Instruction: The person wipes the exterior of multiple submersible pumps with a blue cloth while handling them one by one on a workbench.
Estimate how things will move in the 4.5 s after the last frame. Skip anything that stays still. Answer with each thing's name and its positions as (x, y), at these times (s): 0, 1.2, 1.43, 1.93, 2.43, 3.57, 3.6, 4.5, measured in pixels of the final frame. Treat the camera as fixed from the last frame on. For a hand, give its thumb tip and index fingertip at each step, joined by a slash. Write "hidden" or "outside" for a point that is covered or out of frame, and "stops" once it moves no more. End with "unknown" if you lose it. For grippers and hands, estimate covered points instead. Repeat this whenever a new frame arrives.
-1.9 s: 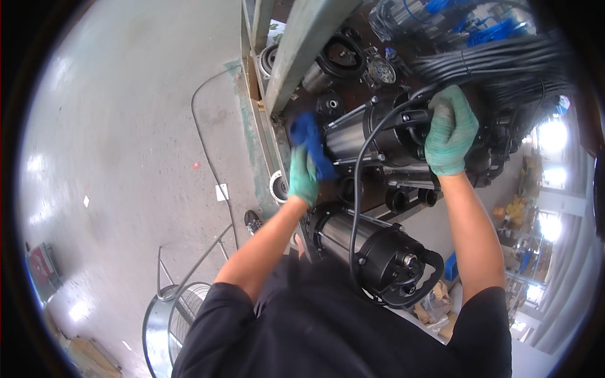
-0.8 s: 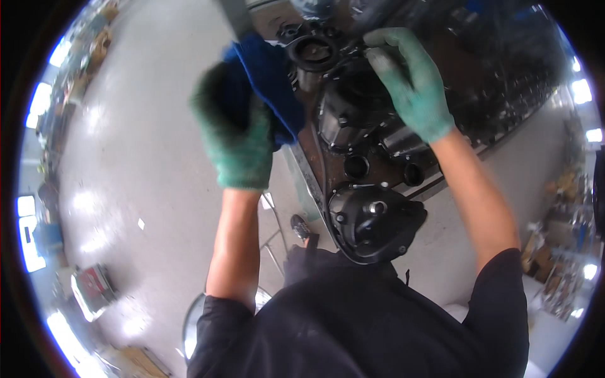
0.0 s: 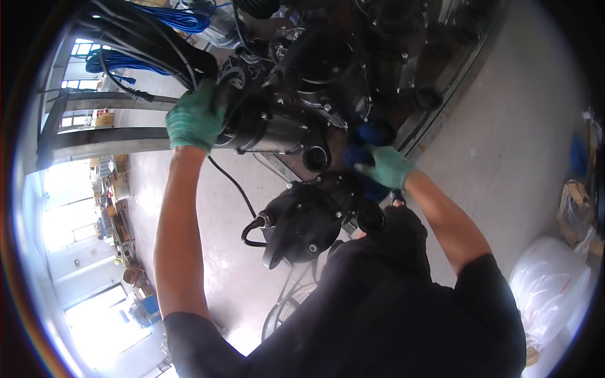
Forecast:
blue cloth: (367, 156) (320, 153) (290, 123) (304, 139) (269, 102) (279, 163) (281, 163) (330, 147)
black and steel submersible pump: (263, 123) (242, 140) (241, 138) (246, 136) (244, 137) (259, 124) (259, 124) (270, 125)
left hand: (221, 91)/(210, 91) (185, 117)/(182, 123) (186, 116)/(183, 124) (194, 111)/(187, 119) (198, 118)/(189, 124) (233, 92)/(216, 87) (232, 93)/(216, 89) (242, 84)/(228, 78)
right hand: (358, 169)/(363, 154) (320, 164)/(314, 142) (281, 129)/(287, 122) (307, 153)/(311, 141) (264, 82)/(274, 77) (297, 167)/(295, 162) (299, 167)/(296, 162) (335, 159)/(321, 155)

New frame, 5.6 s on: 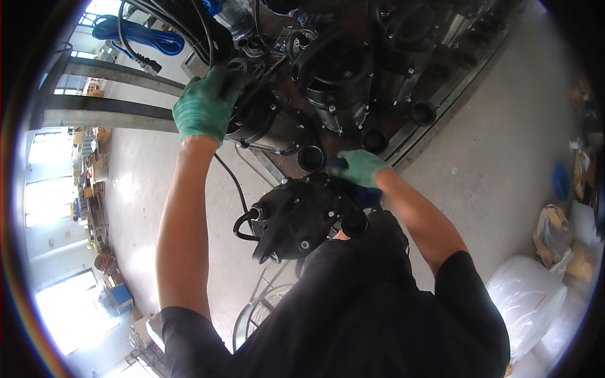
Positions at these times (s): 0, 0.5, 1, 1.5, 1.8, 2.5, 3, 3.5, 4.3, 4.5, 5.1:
blue cloth: (357, 187) (355, 208) (356, 110) (344, 130) (331, 120) (362, 131) (354, 119) (328, 99) (316, 103) (356, 129) (364, 142)
black and steel submersible pump: (263, 118) (274, 125) stops
black and steel submersible pump: (336, 80) (336, 80) (337, 77) (329, 79) (334, 72) (335, 85) (311, 104) (307, 117) (312, 125) (315, 123) (316, 130)
left hand: (243, 80)/(224, 72) (291, 238)/(279, 203) (335, 38)/(324, 15) (335, 35)/(318, 31) (358, 54)/(336, 19) (341, 38)/(320, 26) (286, 84)/(284, 60) (296, 99)/(292, 93) (291, 112)/(289, 106) (280, 111)/(283, 105) (286, 122)/(289, 123)
right hand: (329, 177)/(344, 166) (353, 222)/(355, 206) (357, 134)/(371, 106) (348, 135)/(359, 115) (340, 124)/(357, 102) (357, 131)/(359, 119) (356, 121)/(366, 104) (348, 126)/(348, 101) (337, 133)/(335, 111) (358, 138)/(357, 116) (361, 133)/(363, 114)

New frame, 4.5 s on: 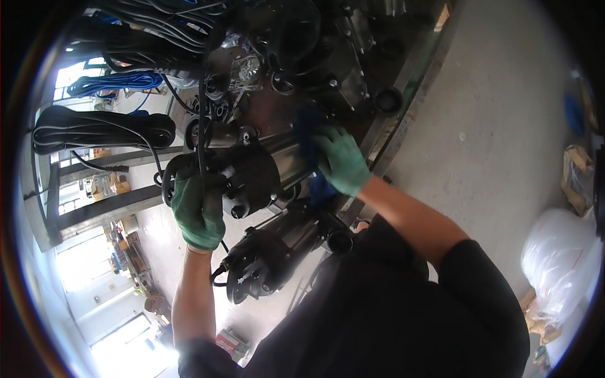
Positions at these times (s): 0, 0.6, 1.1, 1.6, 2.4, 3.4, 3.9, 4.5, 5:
blue cloth: (312, 151) (317, 168) (275, 146) (278, 140) (306, 190) (254, 153) (285, 123) (281, 166) (294, 175)
black and steel submersible pump: (257, 172) (258, 180) (280, 186) (282, 177) (309, 110) (261, 129) (277, 140) (271, 152) (266, 154)
left hand: (210, 188)/(215, 177) (214, 199)/(224, 192) (269, 207)/(257, 196) (279, 191)/(259, 187) (279, 72)/(269, 61) (292, 201)/(260, 176) (281, 162)/(273, 148) (302, 179)/(296, 171) (306, 182)/(301, 174)
right hand: (317, 159)/(309, 139) (311, 160)/(307, 139) (267, 133)/(263, 136) (255, 136)/(255, 138) (348, 206)/(316, 199) (309, 160)/(298, 159) (180, 154)/(203, 125) (238, 138)/(220, 129) (240, 142)/(223, 126)

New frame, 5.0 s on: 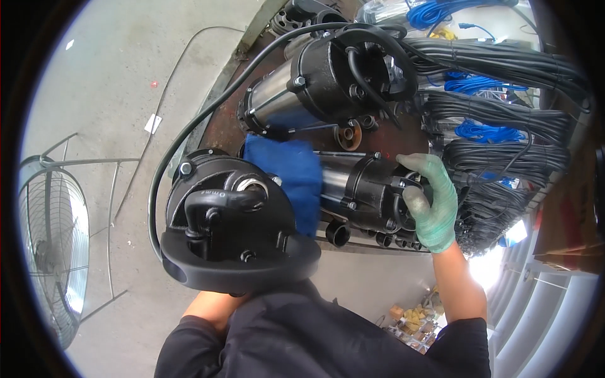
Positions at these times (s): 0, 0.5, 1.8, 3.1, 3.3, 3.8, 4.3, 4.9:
blue cloth: (288, 178) (332, 165) (360, 225) (334, 249) (361, 249) (366, 207) (268, 172) (302, 204)
black and steel submersible pump: (357, 189) (364, 197) (392, 202) (392, 202) (392, 202) (371, 191) (357, 189) (350, 181)
left hand: (286, 196)/(289, 185) (301, 195)/(302, 186) (387, 208)/(391, 198) (324, 254)/(348, 250) (346, 256)/(368, 251) (335, 214)/(366, 196) (268, 175)/(254, 153) (324, 210)/(293, 187)
right hand: (399, 193)/(406, 162) (398, 192)/(406, 163) (450, 164)/(431, 146) (424, 233)/(435, 214) (409, 214)/(417, 199) (423, 172)/(417, 158) (423, 171)/(412, 155) (423, 170)/(413, 151)

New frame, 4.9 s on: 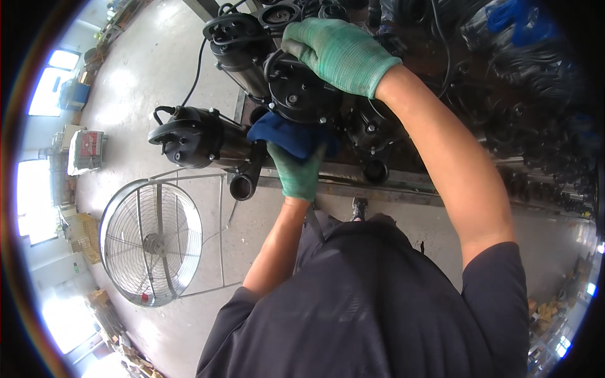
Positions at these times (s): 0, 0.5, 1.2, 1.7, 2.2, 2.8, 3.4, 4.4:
blue cloth: (293, 135) (277, 148) (317, 192) (324, 185) (315, 171) (323, 166) (437, 165) (397, 175)
black and steel submersible pump: (304, 96) (304, 102) (308, 102) (305, 99) (318, 107) (317, 67) (310, 61) (310, 61)
black and steel submersible pump: (373, 121) (373, 121) (373, 121) (373, 121) (373, 121) (373, 121) (392, 112) (388, 115)
left hand: (320, 137)/(281, 124) (268, 163)/(258, 145) (313, 204)/(321, 195) (307, 174)/(311, 151) (339, 92)/(356, 56) (348, 17)/(341, 10) (422, 96)/(417, 67) (427, 87)/(410, 74)
right hand: (289, 43)/(294, 39) (281, 48)/(288, 45) (291, 44)/(293, 33) (316, 187)/(321, 154) (303, 167)/(328, 154) (322, 166)/(337, 142) (420, 177)/(459, 154) (389, 171)/(404, 159)

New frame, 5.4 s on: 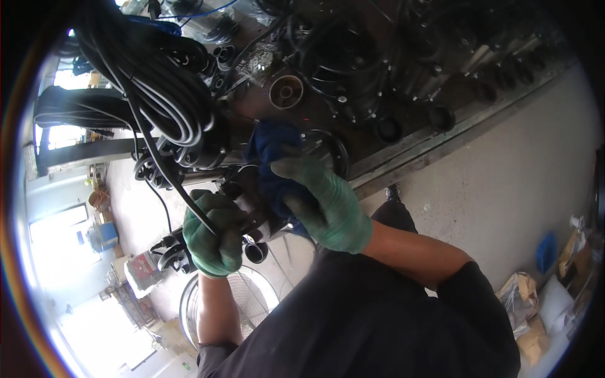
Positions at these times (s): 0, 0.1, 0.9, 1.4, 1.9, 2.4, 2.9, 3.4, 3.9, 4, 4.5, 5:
blue cloth: (279, 165) (271, 147) (297, 143) (293, 176) (294, 189) (297, 180) (331, 117) (348, 155) (346, 204) (349, 194) (359, 209) (374, 203)
black and steel submersible pump: (265, 197) (258, 200) (277, 187) (296, 179) (298, 181) (302, 183) (259, 182) (276, 190) (260, 174) (254, 172) (254, 172) (276, 158)
left hand: (235, 226)/(238, 217) (240, 228)/(242, 222) (321, 229)/(315, 215) (324, 222)/(331, 201) (337, 230)/(339, 204) (335, 238)/(338, 213) (293, 234)/(275, 230) (237, 235)/(223, 230) (187, 190)/(191, 194) (179, 188)/(185, 192) (195, 175)/(196, 174) (288, 96)/(260, 76)
right hand: (296, 186)/(283, 166) (291, 160)/(277, 146) (307, 129)/(305, 133) (289, 168)/(296, 172) (287, 174)/(297, 182) (298, 166)/(297, 173) (346, 126)/(340, 121) (358, 152)/(357, 140) (344, 219)/(340, 200) (352, 202)/(351, 185) (353, 193)/(349, 176) (366, 199)/(356, 175)

